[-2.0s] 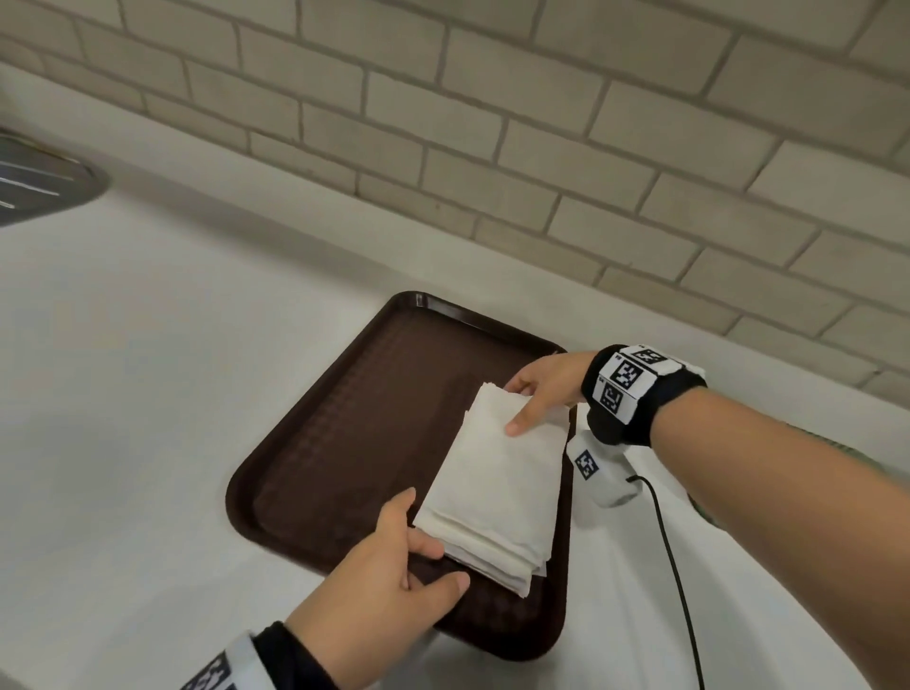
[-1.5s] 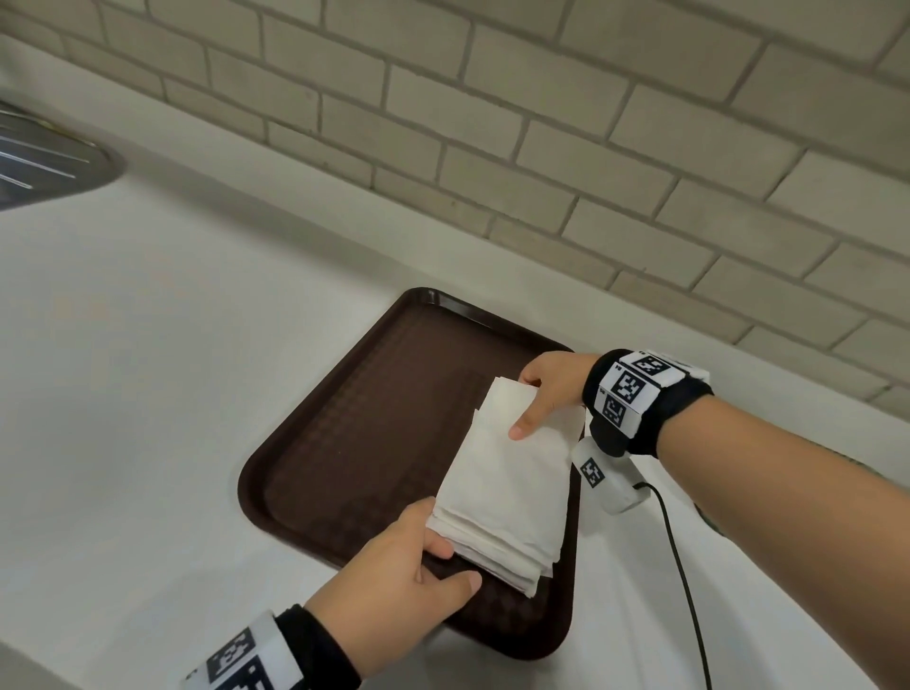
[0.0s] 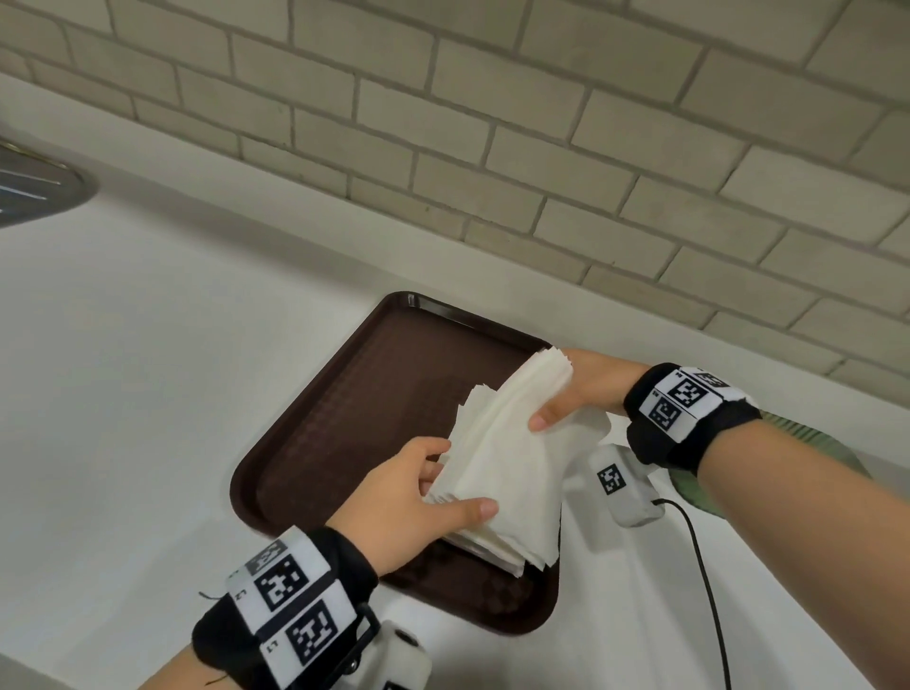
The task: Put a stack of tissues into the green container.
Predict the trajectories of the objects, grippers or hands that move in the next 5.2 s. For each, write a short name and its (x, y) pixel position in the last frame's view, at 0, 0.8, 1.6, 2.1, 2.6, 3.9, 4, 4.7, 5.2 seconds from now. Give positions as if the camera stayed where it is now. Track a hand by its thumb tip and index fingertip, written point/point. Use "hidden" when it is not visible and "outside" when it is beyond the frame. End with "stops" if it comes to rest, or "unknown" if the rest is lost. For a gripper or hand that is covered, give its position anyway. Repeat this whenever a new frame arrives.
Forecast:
stack of white tissues: (505, 452) (518, 441) (508, 437) (516, 451) (558, 399) outside outside (840, 636) (820, 627)
left hand: (498, 501)/(463, 438) (489, 453)/(483, 459) (473, 484)/(476, 498) (480, 487)/(498, 502) (524, 415)/(521, 409) outside outside (798, 659)/(784, 592) (807, 656)/(745, 571)
right hand: (532, 437)/(513, 404) (525, 398)/(519, 390) (512, 378)/(519, 383) (514, 404)/(516, 412) (547, 355)/(532, 363) outside/(880, 500) outside (867, 679)/(896, 638) outside/(832, 598)

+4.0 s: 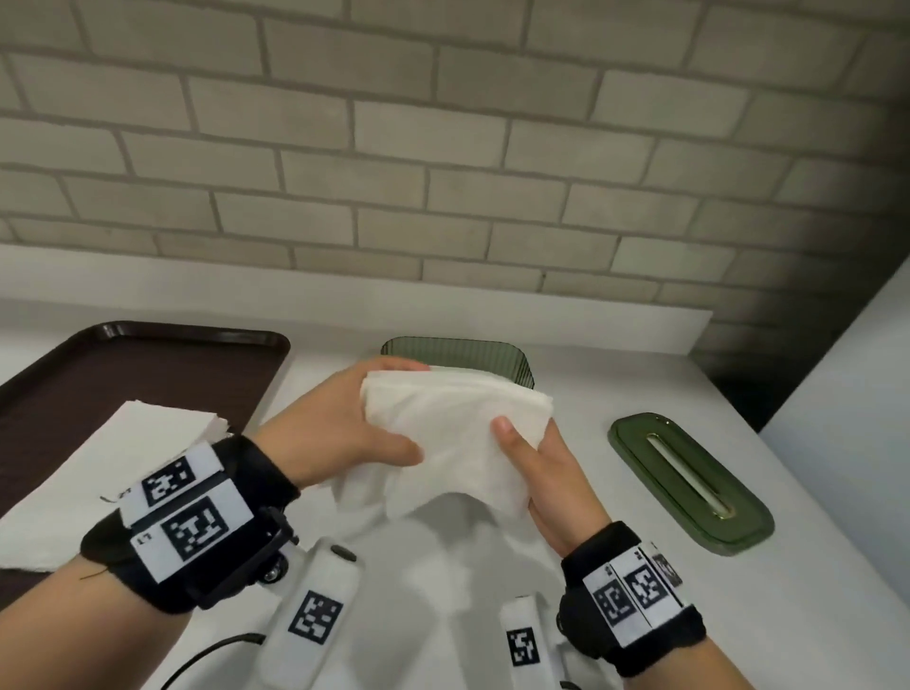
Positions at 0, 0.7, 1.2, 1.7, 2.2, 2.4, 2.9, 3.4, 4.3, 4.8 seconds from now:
stack of white tissues: (452, 438) (434, 521) (435, 519) (437, 519) (443, 518) (448, 482) (470, 488) (439, 431) (452, 521) (450, 480)
left hand: (427, 462)/(436, 383) (380, 557)/(394, 498) (388, 551)/(391, 491) (386, 556)/(391, 498) (395, 546)/(396, 492) (390, 537)/(394, 473) (456, 467)/(453, 420) (410, 438)/(407, 401) (428, 550)/(413, 494) (409, 542)/(402, 484)
right hand: (496, 417)/(498, 392) (480, 549)/(503, 505) (493, 572)/(480, 487) (488, 566)/(471, 497) (494, 554)/(478, 512) (514, 478)/(501, 454) (472, 440)/(488, 368) (490, 476)/(474, 433) (489, 551)/(471, 500) (509, 490)/(502, 465)

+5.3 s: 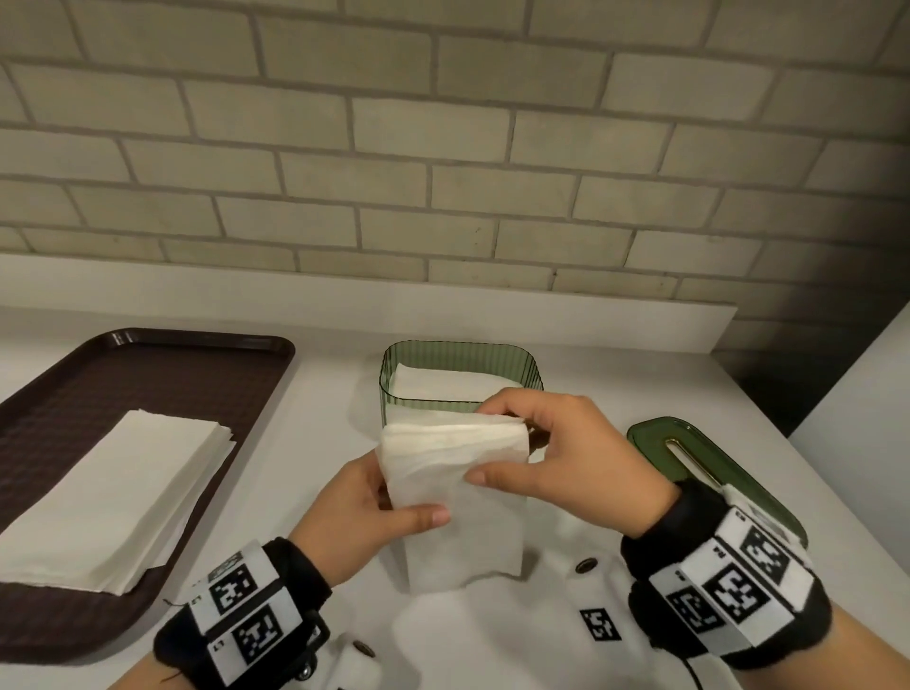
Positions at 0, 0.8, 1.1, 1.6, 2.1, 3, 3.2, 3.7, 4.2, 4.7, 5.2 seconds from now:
stack of white tissues: (459, 501) (489, 475) (498, 471) (473, 348) (459, 365) (466, 368) (470, 362) (461, 375) stops
left hand: (452, 521)/(441, 454) (464, 485)/(470, 428) (447, 516)/(443, 470) (400, 315)/(410, 328) (404, 340)/(385, 315) (472, 390)/(462, 351) (468, 387)/(459, 377) (476, 393)/(429, 373) (439, 413)/(416, 374) (191, 559)/(216, 508) outside
right hand: (467, 477)/(467, 429) (490, 473)/(503, 433) (525, 433)/(519, 418) (531, 327)/(524, 342) (504, 354)/(514, 357) (479, 373)/(471, 362) (485, 398)/(473, 378) (486, 398)/(480, 370) (500, 419)/(486, 403) (499, 528)/(466, 507) (271, 542)/(208, 540)

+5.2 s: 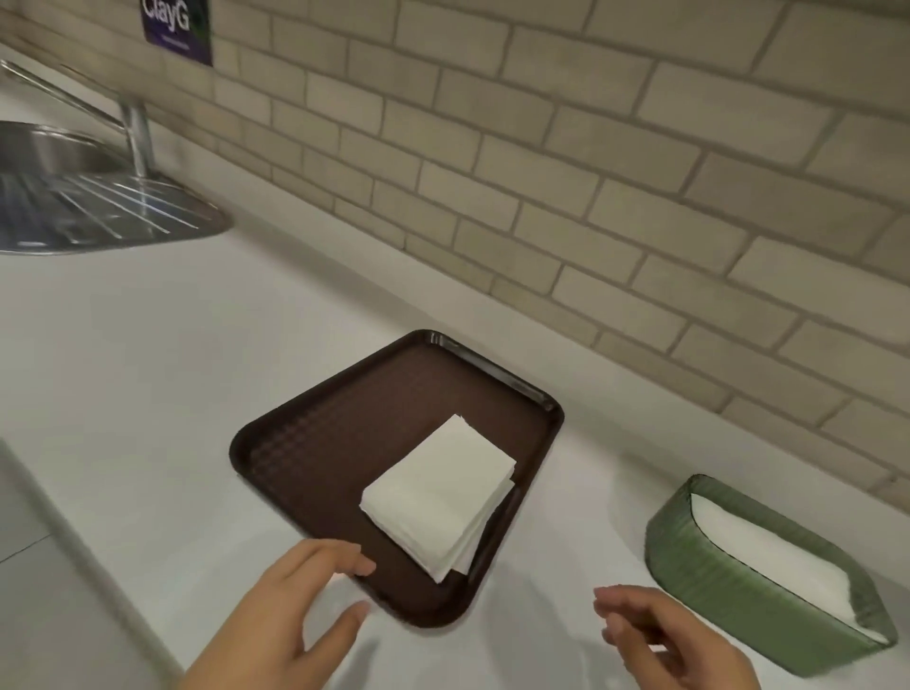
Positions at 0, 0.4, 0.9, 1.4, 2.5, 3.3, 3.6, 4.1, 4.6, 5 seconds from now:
stack of white tissues: (438, 491) (438, 491) (438, 491) (436, 492) (437, 488) (440, 455) (446, 424) (441, 426) (455, 442) (446, 440)
left hand: (379, 620)/(387, 574) (319, 579)/(335, 560) (365, 542)/(376, 485) (374, 554)/(372, 473) (375, 561)/(373, 476) (433, 467)/(438, 452) (421, 437)/(428, 443) (414, 441)/(421, 444) (396, 446)/(417, 437) (404, 481)/(406, 434)
right hand: (606, 640)/(590, 617) (467, 492)/(453, 488) (430, 458)/(473, 441) (424, 471)/(463, 447) (475, 429)/(470, 430) (492, 394)/(494, 392) (497, 372)/(508, 367) (477, 398)/(483, 416) (494, 412)/(497, 408) (484, 410)/(485, 406)

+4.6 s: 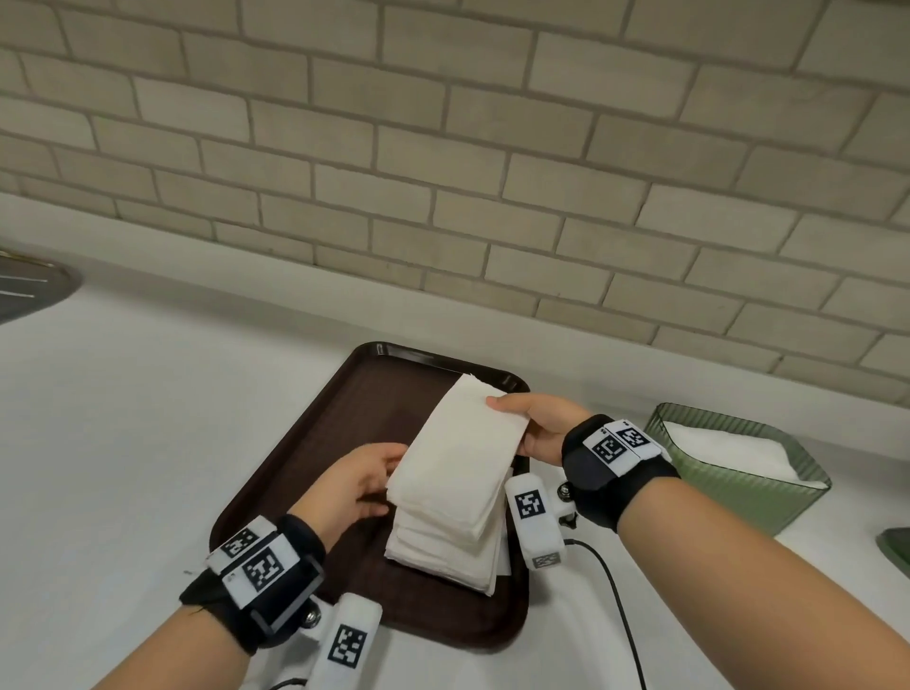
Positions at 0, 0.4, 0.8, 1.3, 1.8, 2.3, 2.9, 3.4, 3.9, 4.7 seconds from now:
stack of white tissues: (458, 452) (447, 452) (454, 416) (535, 325) (707, 384) outside outside outside outside outside
left hand: (403, 479)/(417, 460) (425, 511)/(406, 462) (423, 532)/(401, 475) (427, 535)/(414, 483) (502, 471)/(446, 434) (866, 520)/(780, 388) outside/(836, 489) (875, 622)/(815, 543) (861, 603)/(825, 543) (868, 520)/(808, 479)
right hand: (485, 410)/(483, 404) (476, 412)/(472, 406) (485, 369)/(480, 366) (582, 285)/(578, 287) (742, 344)/(721, 332) (904, 462)/outside outside (843, 653)/(795, 560) (834, 640)/(795, 554) (872, 592)/(818, 549)

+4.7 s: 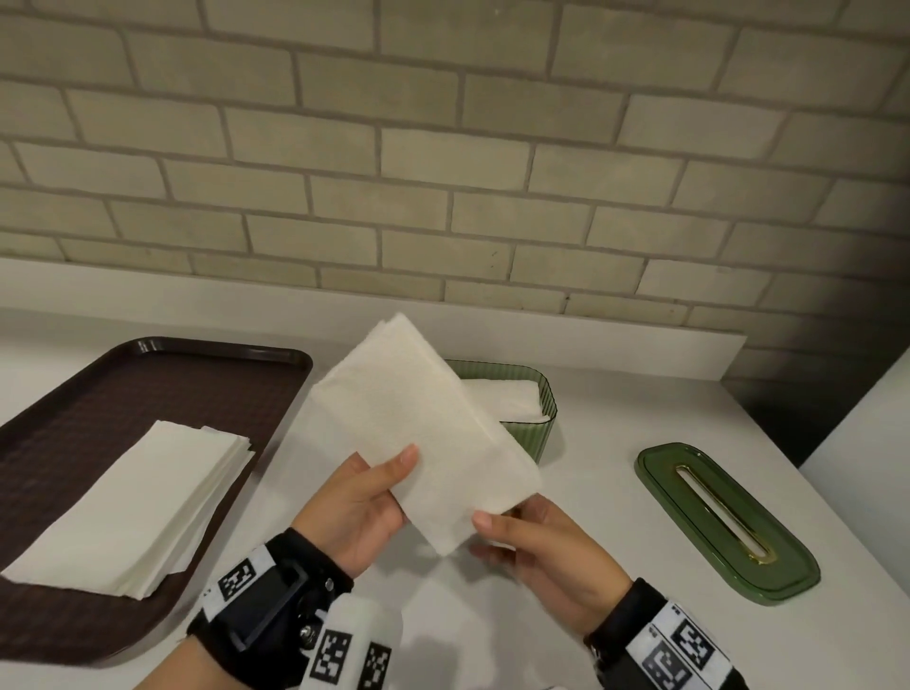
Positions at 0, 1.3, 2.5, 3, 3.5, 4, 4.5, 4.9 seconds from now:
stack of white tissues: (424, 431) (463, 520) (469, 532) (479, 455) (485, 468) (472, 514) (444, 446) (475, 418)
left hand: (424, 454)/(441, 418) (423, 545)/(412, 502) (424, 568)/(428, 512) (444, 525)/(455, 477) (459, 508)/(441, 433) (470, 534)/(464, 498) (442, 403)/(444, 391) (412, 357)/(428, 365)
right hand: (470, 525)/(456, 488) (510, 563)/(503, 531) (500, 568)/(490, 524) (493, 512)/(479, 474) (495, 496)/(486, 455) (471, 566)/(462, 519) (476, 529)/(478, 523) (539, 458)/(529, 454)

